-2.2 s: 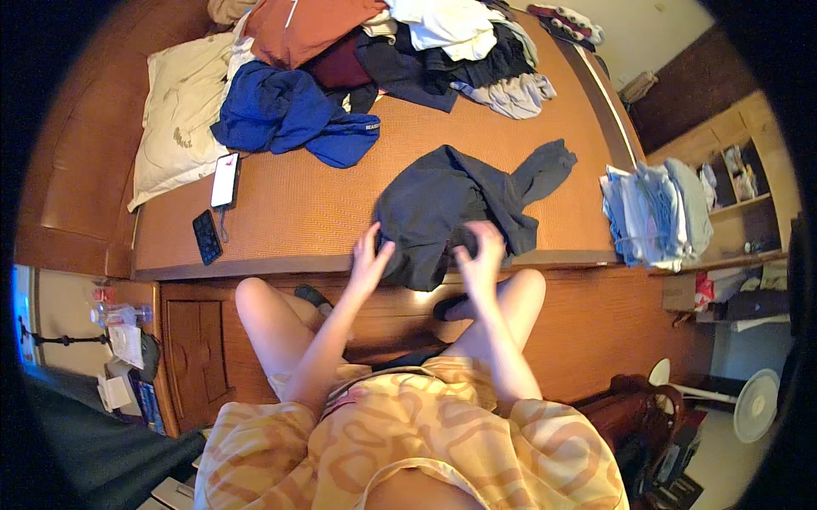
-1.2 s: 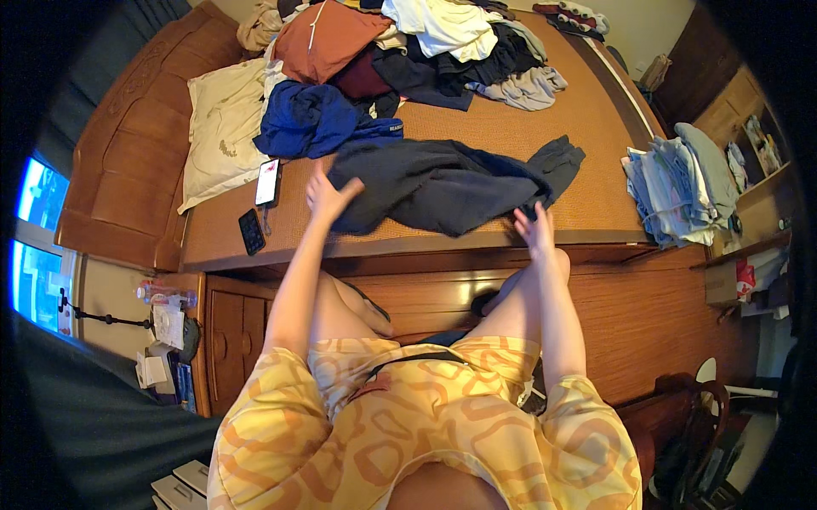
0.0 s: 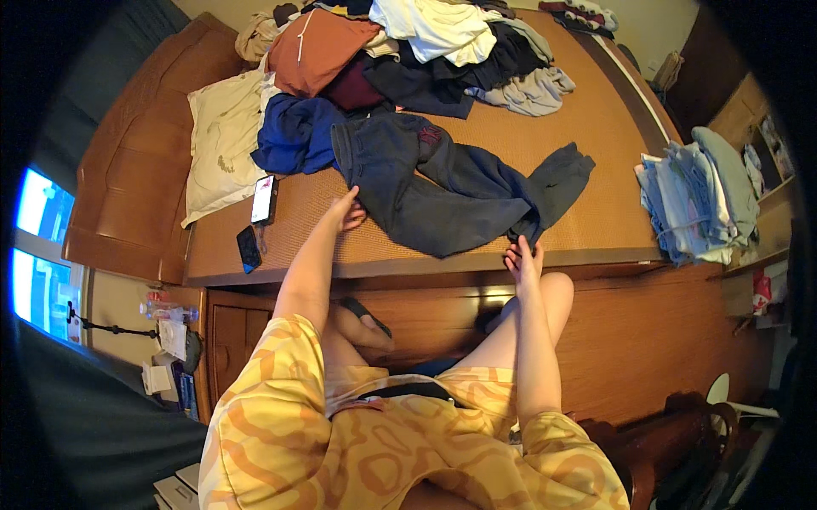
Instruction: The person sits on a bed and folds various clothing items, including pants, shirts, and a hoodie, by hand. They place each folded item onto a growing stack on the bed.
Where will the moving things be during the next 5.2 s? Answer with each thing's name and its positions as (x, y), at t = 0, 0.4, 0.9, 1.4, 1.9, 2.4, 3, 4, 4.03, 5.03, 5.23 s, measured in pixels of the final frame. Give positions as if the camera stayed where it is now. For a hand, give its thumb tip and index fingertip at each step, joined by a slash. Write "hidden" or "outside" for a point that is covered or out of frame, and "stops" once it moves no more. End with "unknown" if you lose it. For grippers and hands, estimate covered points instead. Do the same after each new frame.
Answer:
dark gray sweatpants: (434, 198) (438, 201) (394, 236) (401, 217) (389, 187) (398, 184) (386, 211) (396, 220) (384, 226) (410, 194) (407, 213)
left hand: (354, 189)/(347, 197) (361, 195)/(359, 195) (279, 253)/(261, 251) (332, 212)/(328, 193) (341, 208)/(323, 192) (326, 202)/(304, 190) (327, 251)/(317, 232) (299, 282)/(285, 276) (293, 281)/(280, 276) (267, 226)/(258, 223) unknown
right hand: (516, 235)/(518, 239) (518, 232)/(511, 234) (557, 240)/(555, 235) (583, 66)/(581, 83) (622, 60)/(613, 60) (603, 83)/(613, 95) (573, 202)/(586, 198) (617, 178)/(624, 176) (615, 175)/(623, 172) (581, 124)/(590, 128) (537, 143)/(563, 131)

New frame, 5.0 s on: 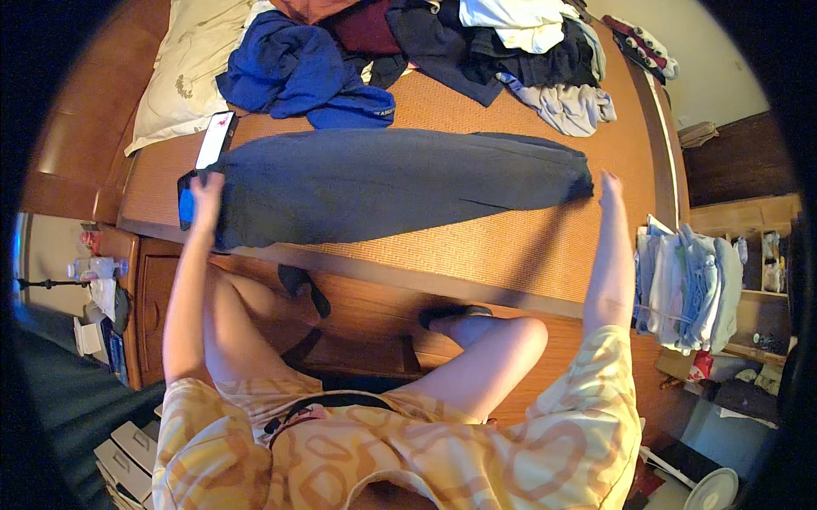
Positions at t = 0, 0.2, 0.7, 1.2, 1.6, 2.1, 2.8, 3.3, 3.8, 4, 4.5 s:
dark gray sweatpants: (396, 181) (381, 188) (404, 219) (371, 220) (375, 214) (397, 216) (326, 211) (327, 205) (333, 213) (337, 229) (511, 276)
right hand: (602, 164)/(608, 170) (549, 163)/(579, 161) (630, 203)/(641, 199) (333, 207)/(329, 191) (439, 204)/(441, 191) (502, 209)/(512, 212) (286, 245)/(287, 203) (291, 231)/(289, 203) (357, 228)/(366, 228) (365, 246)/(359, 243) (561, 326)/(538, 309)

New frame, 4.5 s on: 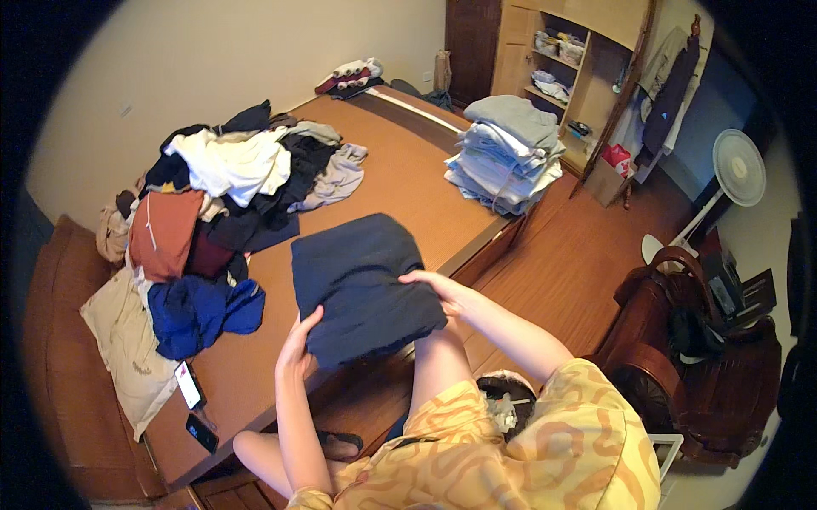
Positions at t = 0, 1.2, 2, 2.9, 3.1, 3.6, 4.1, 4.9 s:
dark gray sweatpants: (364, 288) (510, 111) (507, 104) stops
white hoodie with a checked pocket: (230, 163) (230, 163) (230, 163) (230, 163) (230, 163) (230, 163) (230, 163) (215, 174)
left hand: (315, 307)/(322, 302) (356, 370)/(360, 364) (335, 387)/(339, 381) (276, 379)/(254, 382) stops
right hand: (403, 274)/(389, 284) (534, 113)/(525, 123) (512, 135)/(517, 110) (437, 167)/(435, 154) (365, 269)/(371, 254) (332, 301)/(333, 286) (335, 302)/(333, 288) (232, 178)/(240, 167)

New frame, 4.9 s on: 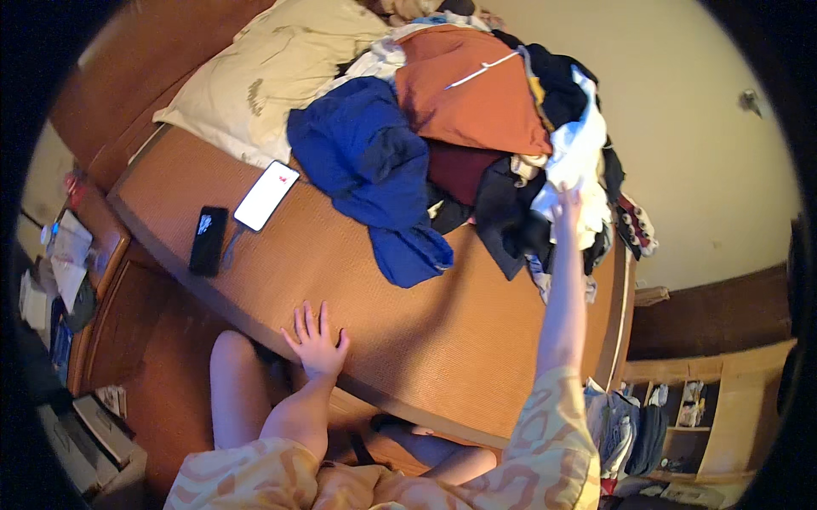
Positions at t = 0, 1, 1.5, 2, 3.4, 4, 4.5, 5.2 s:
white hoodie with a checked pocket: (574, 166) (518, 282) (457, 381) (451, 405) (476, 471) (464, 457) (467, 482) outside
left hand: (348, 333)/(330, 304) (346, 330)/(329, 302) (348, 326)/(331, 299) (363, 358)/(378, 338) (552, 397)/(551, 382) (530, 463)/(523, 454) (353, 425)/(376, 421) (265, 348)/(276, 343)
right hand: (573, 193)/(581, 194) (456, 358)/(469, 349) (410, 452)/(421, 441) (430, 473)/(441, 463) (555, 439)/(567, 428) (444, 434)/(438, 416) (573, 492)/(566, 479) outside

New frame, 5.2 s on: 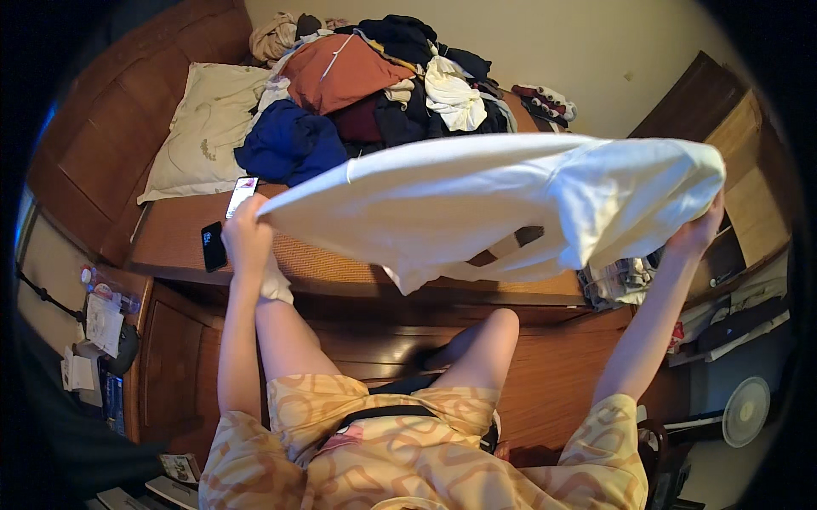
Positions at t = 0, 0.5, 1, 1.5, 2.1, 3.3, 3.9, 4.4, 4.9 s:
white hoodie with a checked pocket: (492, 204) (413, 212) (413, 239) (402, 245) (405, 243) (409, 254) (411, 256) (408, 252) (403, 241)
left hand: (258, 216)/(263, 206) (232, 203)/(241, 186) (361, 290)/(352, 291) (409, 322)/(377, 310) (395, 293)/(397, 289) (353, 321)/(358, 311) (317, 289)/(308, 283) (248, 273)/(237, 264) (170, 160)/(168, 163)
right hand: (707, 179)/(702, 158) (590, 91)/(568, 86) (478, 243)/(490, 226) (496, 281)/(500, 275) (561, 248)/(567, 238) (494, 293)/(492, 294) (471, 324)/(477, 316) (467, 314)/(470, 303) (464, 305)/(464, 298)

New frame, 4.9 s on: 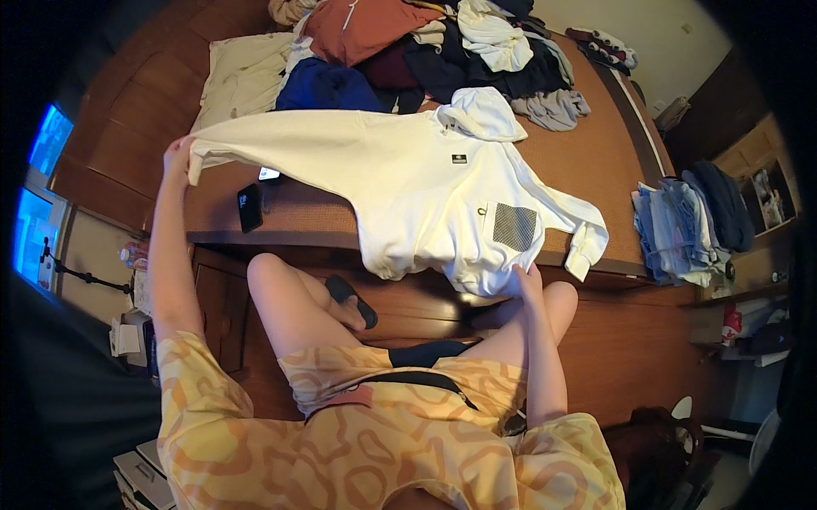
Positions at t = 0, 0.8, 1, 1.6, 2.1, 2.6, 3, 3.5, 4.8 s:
white hoodie with a checked pocket: (434, 191) (438, 187) (459, 185) (458, 184) (472, 181) (450, 187) (468, 181) (473, 182) (457, 179)
left hand: (187, 140)/(187, 142) (518, 190)/(508, 176) (477, 225)/(484, 200) (491, 213)/(491, 193) (450, 150)/(474, 154) (376, 173)/(384, 160) (423, 145)/(427, 137) (489, 128)/(474, 102) (477, 154)/(492, 154)
right hand: (510, 263)/(511, 254) (528, 254)/(536, 249) (574, 252)/(599, 255) (683, 230)/(685, 232) (527, 132)/(515, 138) (504, 220)/(510, 203) (510, 218)/(524, 201) stops

